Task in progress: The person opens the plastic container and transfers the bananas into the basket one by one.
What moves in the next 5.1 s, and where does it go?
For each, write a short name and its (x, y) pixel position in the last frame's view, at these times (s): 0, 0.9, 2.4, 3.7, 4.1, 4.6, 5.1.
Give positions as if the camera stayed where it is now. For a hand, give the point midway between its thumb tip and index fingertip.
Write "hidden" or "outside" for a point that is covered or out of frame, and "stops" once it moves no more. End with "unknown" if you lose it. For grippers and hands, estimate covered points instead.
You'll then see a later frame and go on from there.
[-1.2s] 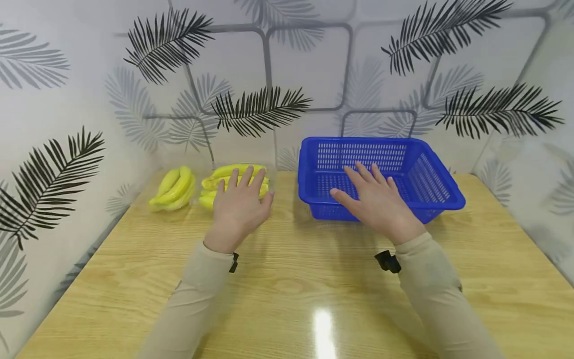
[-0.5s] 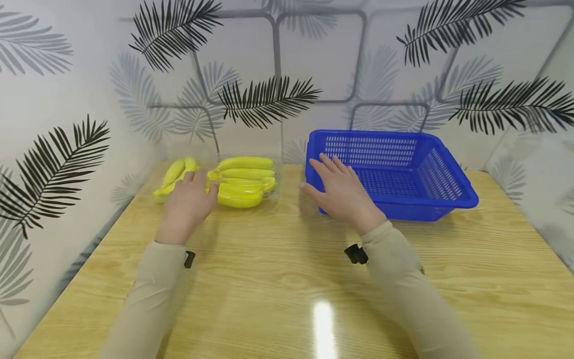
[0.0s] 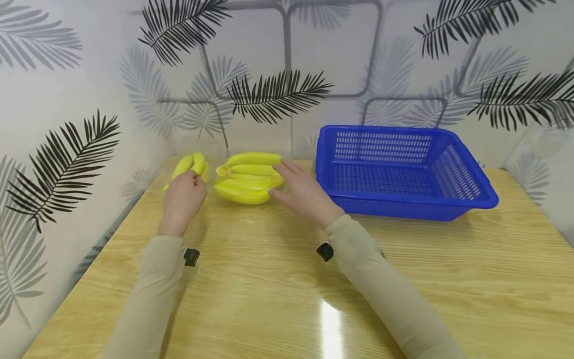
clear plastic clamshell container: (249, 181) (253, 187) (262, 194) (256, 208) stops
bunch of three yellow bananas: (251, 166) (256, 172) (264, 179) (259, 194) stops
bunch of two yellow bananas: (245, 190) (250, 199) (256, 206) (253, 227) stops
left hand: (209, 179) (216, 194) (230, 200) (225, 207) stops
right hand: (275, 178) (281, 191) (286, 197) (294, 185) (302, 167) (287, 172) (274, 185)

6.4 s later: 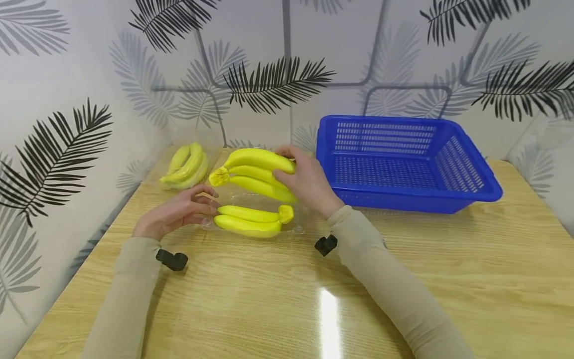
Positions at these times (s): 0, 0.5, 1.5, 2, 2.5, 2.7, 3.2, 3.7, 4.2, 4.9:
bunch of three yellow bananas: (257, 172) (303, 142) (384, 161) (393, 165) (395, 165) (397, 168) stops
right hand: (277, 163) (321, 136) (384, 151) (392, 156) (392, 156) (392, 161) (393, 159) (347, 152) (292, 190) (276, 215)

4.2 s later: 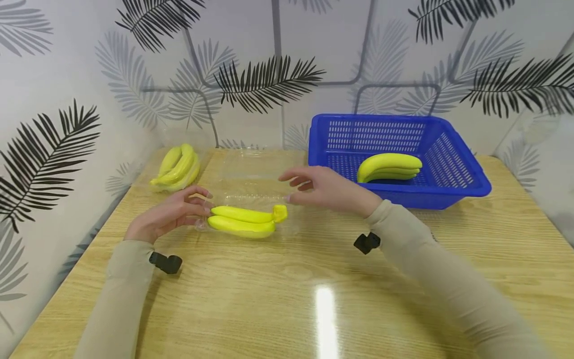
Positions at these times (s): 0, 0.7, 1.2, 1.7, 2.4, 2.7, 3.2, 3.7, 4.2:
bunch of two yellow bananas: (245, 221) (244, 221) (243, 216) (249, 201) (285, 158) (322, 147) (371, 159) (382, 169) (382, 177)
right hand: (284, 189) (269, 215) (264, 216) (270, 201) (302, 169) (332, 160) (376, 167) (388, 174) (390, 177)

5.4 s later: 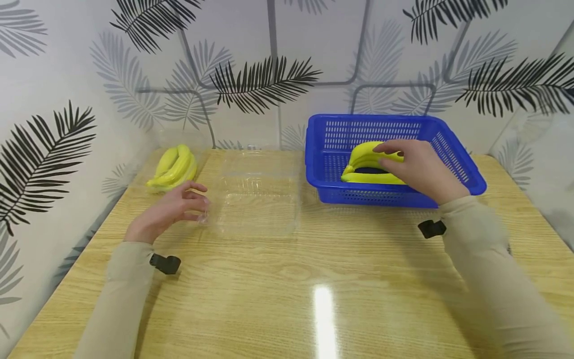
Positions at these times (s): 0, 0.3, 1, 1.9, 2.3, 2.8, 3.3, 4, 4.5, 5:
clear plastic clamshell container: (173, 166) (173, 166) (173, 166) (173, 166) (173, 166) (169, 168) (167, 174) (162, 181) (161, 175) (179, 159)
bunch of two curved yellow bananas: (175, 168) (175, 168) (175, 168) (175, 168) (175, 168) (173, 169) (172, 175) (167, 183) (167, 177) (186, 163)
left hand: (215, 197) (207, 189) (143, 168) (130, 168) (131, 169) (137, 169) (134, 178) (137, 181) (137, 177) (149, 167)
right hand: (371, 159) (342, 163) (268, 184) (191, 185) (193, 181) (196, 181) (195, 186) (189, 195) (191, 181) (215, 161)

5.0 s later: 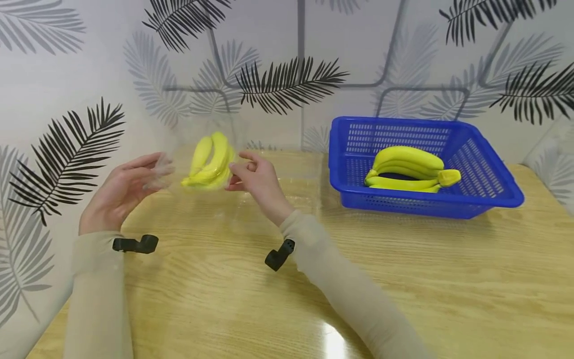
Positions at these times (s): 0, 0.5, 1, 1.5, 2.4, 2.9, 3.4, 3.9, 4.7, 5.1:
clear plastic clamshell container: (203, 158) (224, 162) (276, 169) (333, 198) (384, 258) (385, 263) (392, 262) stops
bunch of two curved yellow bananas: (210, 162) (234, 167) (284, 173) (339, 203) (388, 261) (389, 268) (394, 265) (396, 264) (400, 258) (400, 258)
left hand: (175, 164) (196, 161) (239, 163) (288, 184) (334, 235) (338, 241) (343, 239) (345, 241) (347, 249) (349, 250)
right hand: (239, 161) (267, 165) (319, 169) (376, 195) (425, 247) (421, 253) (425, 252) (427, 253) (379, 288) (377, 287)

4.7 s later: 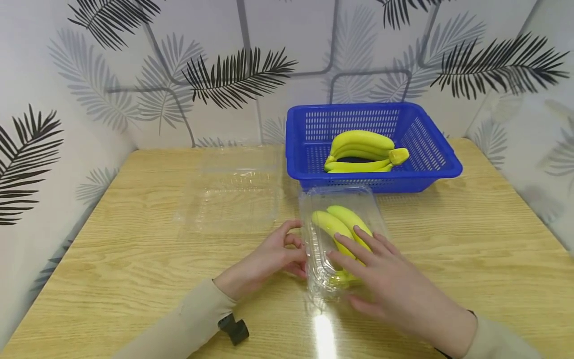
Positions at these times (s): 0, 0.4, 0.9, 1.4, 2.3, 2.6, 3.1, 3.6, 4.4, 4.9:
clear plastic clamshell container: (346, 244) (347, 245) (348, 245) (348, 247) (348, 247) (349, 248) (350, 247) (350, 250) (358, 249) (372, 248)
right hand: (334, 269) (331, 268) (332, 261) (331, 262) (324, 266) (316, 270) (319, 276) (324, 267) (384, 237) (459, 210)

